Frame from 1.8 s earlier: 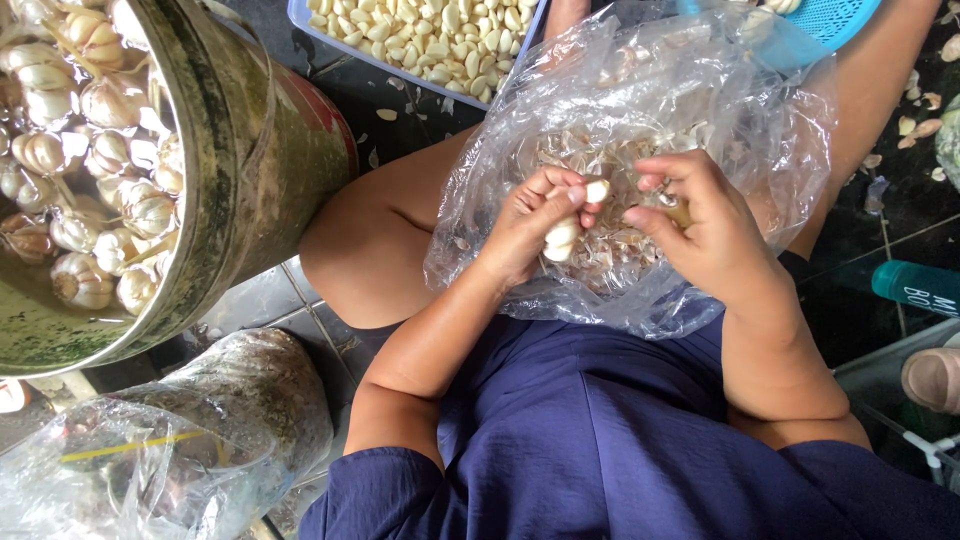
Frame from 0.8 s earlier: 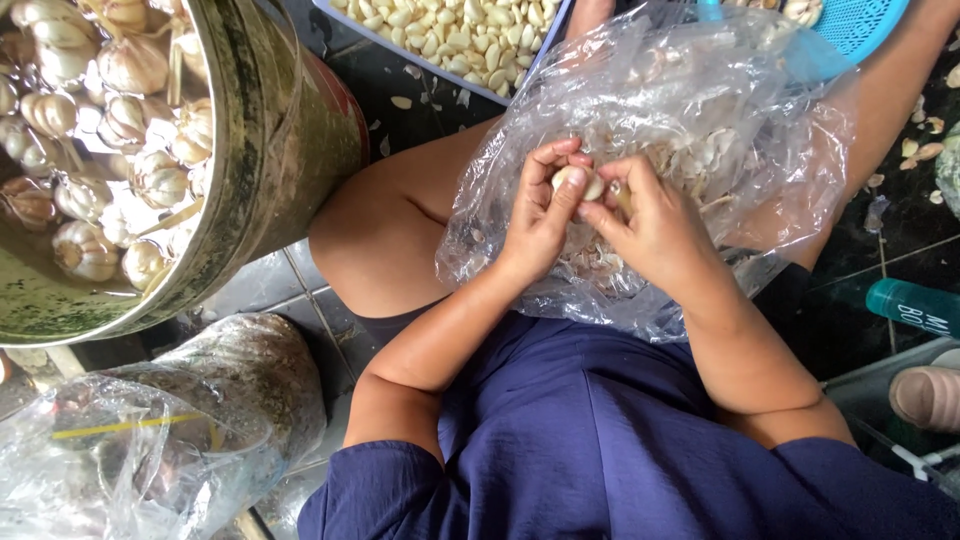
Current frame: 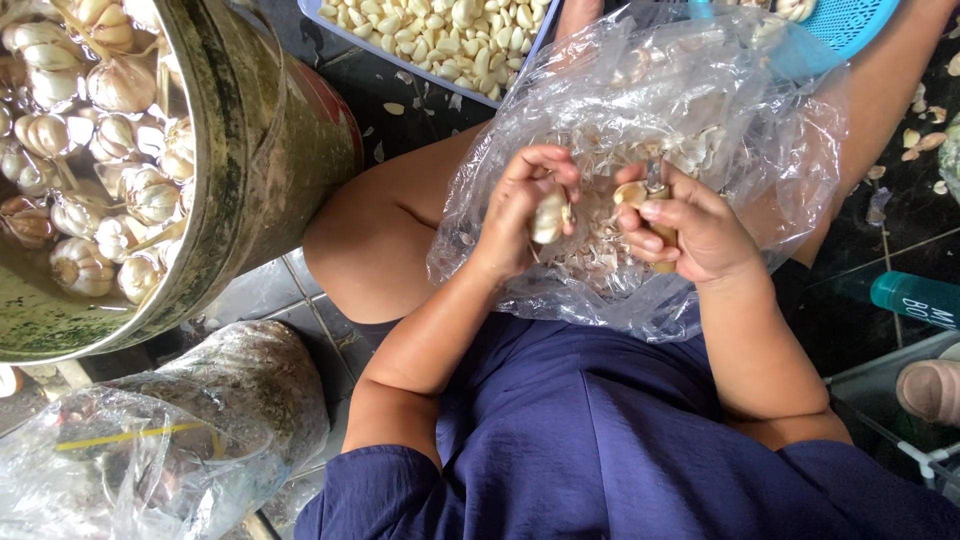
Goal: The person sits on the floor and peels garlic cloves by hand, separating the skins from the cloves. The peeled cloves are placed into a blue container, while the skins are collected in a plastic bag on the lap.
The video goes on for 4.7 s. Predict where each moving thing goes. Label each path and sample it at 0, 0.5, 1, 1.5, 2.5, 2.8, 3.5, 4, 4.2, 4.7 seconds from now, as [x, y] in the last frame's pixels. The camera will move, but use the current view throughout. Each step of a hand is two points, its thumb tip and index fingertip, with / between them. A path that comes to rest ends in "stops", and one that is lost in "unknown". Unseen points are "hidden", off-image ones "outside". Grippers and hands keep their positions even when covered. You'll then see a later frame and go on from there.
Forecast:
small knife with wooden handle: [660, 228] [641, 219] hidden hidden [643, 223] [652, 221] hidden hidden hidden hidden
partial garlic bulb: [549, 218] [567, 217] [568, 227] [576, 230] [573, 241] [576, 239] [565, 238] [569, 241] stops
garlic clove: [630, 193] [601, 200] [601, 210] [611, 222] [599, 202] [605, 191] [588, 186] [589, 190] [594, 191] [599, 194]
left hand: [546, 186]/[566, 154] [603, 214]/[605, 187] [608, 219]/[614, 190] [614, 235]/[614, 179] [590, 193]/[615, 164] [595, 202]/[586, 148] [579, 187]/[592, 167] [584, 189]/[593, 169] [590, 193]/[597, 165] [592, 208]/[597, 165]
right hand: [646, 212]/[618, 185] [646, 193]/[622, 183] [635, 228]/[621, 206] [644, 211]/[624, 199] [601, 226]/[619, 190] [617, 207]/[630, 182] [620, 220]/[619, 198] [620, 216]/[608, 201] [628, 209]/[611, 196] [670, 176]/[660, 171]

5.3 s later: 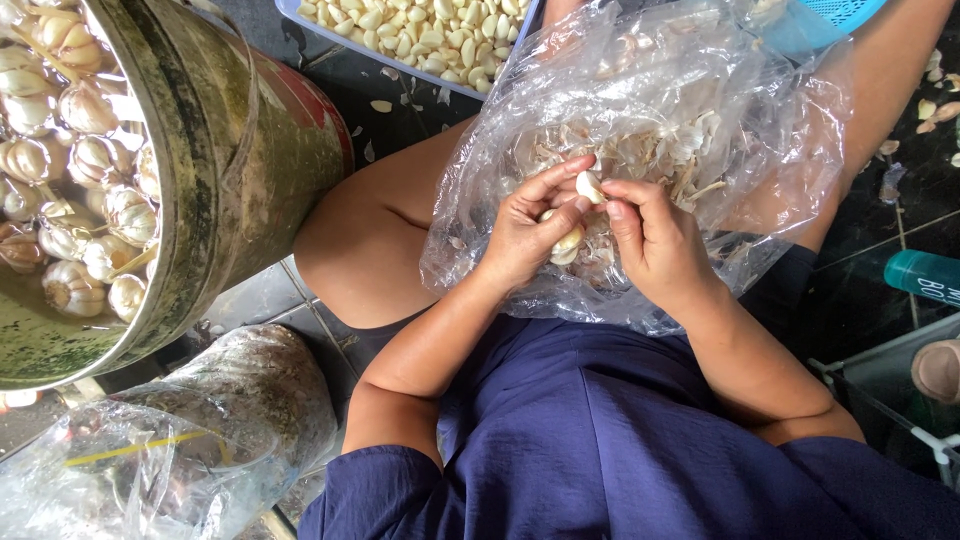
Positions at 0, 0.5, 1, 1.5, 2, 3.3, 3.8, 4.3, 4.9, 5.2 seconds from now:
small knife with wooden handle: hidden hidden hidden hidden [656, 196] [684, 208] [637, 124] outside [614, 108] [634, 151]
partial garlic bulb: [564, 240] [563, 227] [569, 236] [572, 234] [568, 229] [559, 229] [562, 238] [569, 204] [574, 190] [573, 204]
garlic clove: [588, 186] [590, 188] [593, 186] [593, 189] [596, 193] [571, 170] [587, 185] hidden hidden hidden
left hand: [588, 205]/[585, 157] [599, 209]/[590, 163] [591, 206]/[592, 165] [602, 206]/[590, 153] [608, 213]/[583, 143] [571, 181]/[567, 151] [582, 190]/[581, 167] [552, 189]/[563, 140] [557, 176]/[540, 131] [556, 178]/[545, 133]
right hand: [617, 204]/[607, 185] [613, 199]/[606, 182] [624, 184]/[610, 173] [631, 177]/[623, 161] [617, 201]/[624, 170] [646, 226]/[667, 150] [598, 211]/[599, 167] [517, 13]/outside [580, 196]/[591, 169] [622, 179]/[611, 170]

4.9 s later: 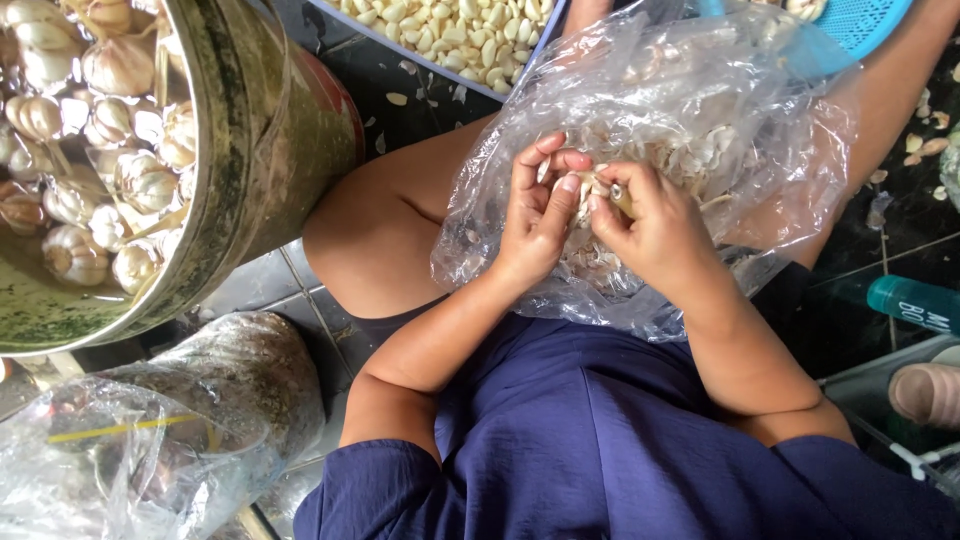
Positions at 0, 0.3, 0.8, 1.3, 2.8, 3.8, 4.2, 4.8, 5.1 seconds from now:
small knife with wooden handle: [636, 117] [650, 161] [669, 221] [644, 238] hidden hidden hidden [699, 224] [698, 230]
partial garlic bulb: [586, 195] [586, 209] [543, 212] [574, 214] [571, 217] [574, 226] [576, 235] [581, 232] [584, 230]
garlic clove: hidden [617, 183] [666, 181] [621, 192] [607, 199] [619, 198] [653, 159] [649, 170] [639, 213]
left hand: [572, 180]/[558, 135] [571, 182]/[563, 137] [541, 179]/[557, 148] [615, 206]/[617, 185] [607, 209]/[607, 197] [610, 212]/[622, 172] [605, 207]/[620, 169] [600, 211]/[615, 150] [620, 228]/[640, 176]
right hand: [591, 202]/[604, 177] [632, 188]/[621, 179] [670, 166]/[656, 187] [641, 194]/[635, 202] [626, 200]/[618, 185] [670, 167]/[646, 172] [697, 139]/[677, 146] [712, 190]/[683, 193] [705, 198]/[673, 207]

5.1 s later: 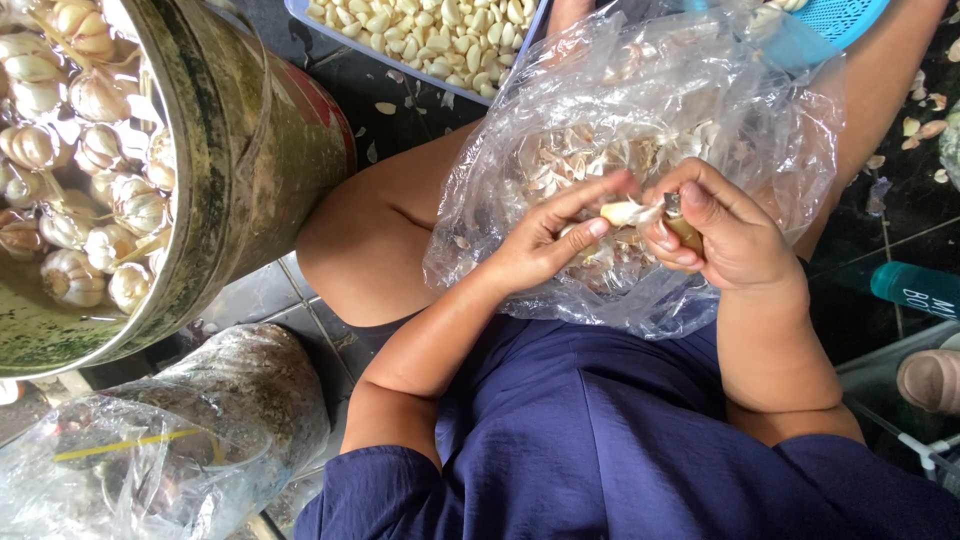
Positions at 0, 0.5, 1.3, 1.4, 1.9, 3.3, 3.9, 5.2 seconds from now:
small knife with wooden handle: [681, 228] [706, 194] [685, 191] [682, 187] hidden [703, 206] hidden [613, 223]
garlic clove: [622, 213] [651, 199] [600, 200] [607, 193] [597, 177] [577, 180] [573, 197] hidden
left hand: [606, 229]/[622, 177] [598, 214]/[613, 201] [608, 215]/[612, 169] [604, 207]/[615, 174] [576, 189]/[594, 172] [581, 197]/[566, 124] [583, 216]/[558, 118] [530, 162]/[558, 138]
right hand: [687, 196]/[656, 206] [721, 144]/[692, 172] [697, 150]/[665, 152] [695, 146]/[667, 131] [632, 185]/[620, 167] [648, 200]/[701, 161] [587, 222]/[570, 179] [587, 231]/[567, 199]

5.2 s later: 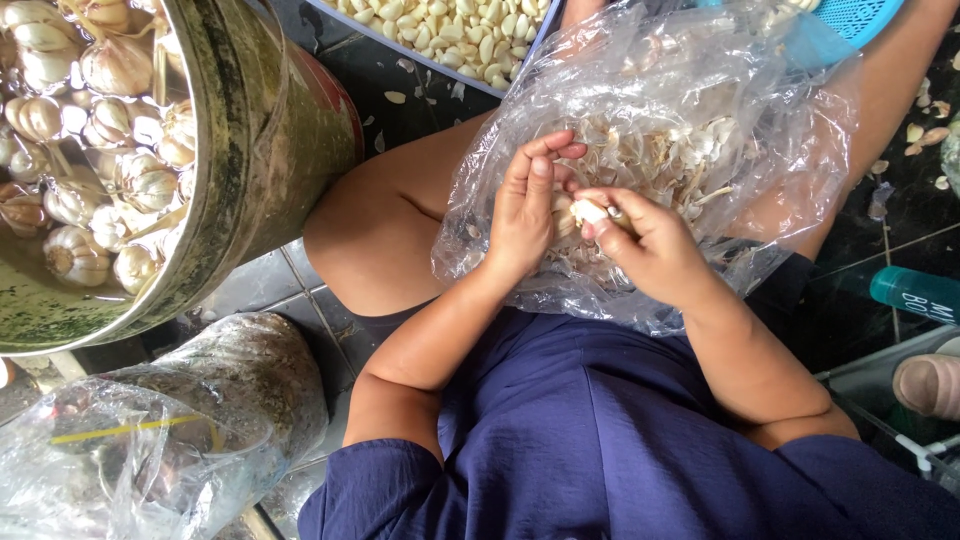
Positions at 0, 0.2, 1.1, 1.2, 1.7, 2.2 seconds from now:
small knife with wooden handle: [622, 222] [639, 243] [647, 227] [639, 234] [644, 215] hidden
garlic clove: [590, 212] [601, 212] [628, 180] [621, 185] [610, 196] [612, 205]
left hand: [540, 158]/[569, 135] [552, 153]/[583, 134] [608, 214]/[601, 189] [607, 206]/[603, 178] [613, 207]/[614, 185] [597, 203]/[601, 196]
right hand: [595, 229]/[576, 196] [618, 220]/[585, 200] [633, 204]/[641, 192] [628, 206]/[639, 195] [648, 201]/[638, 187] [640, 207]/[619, 190]

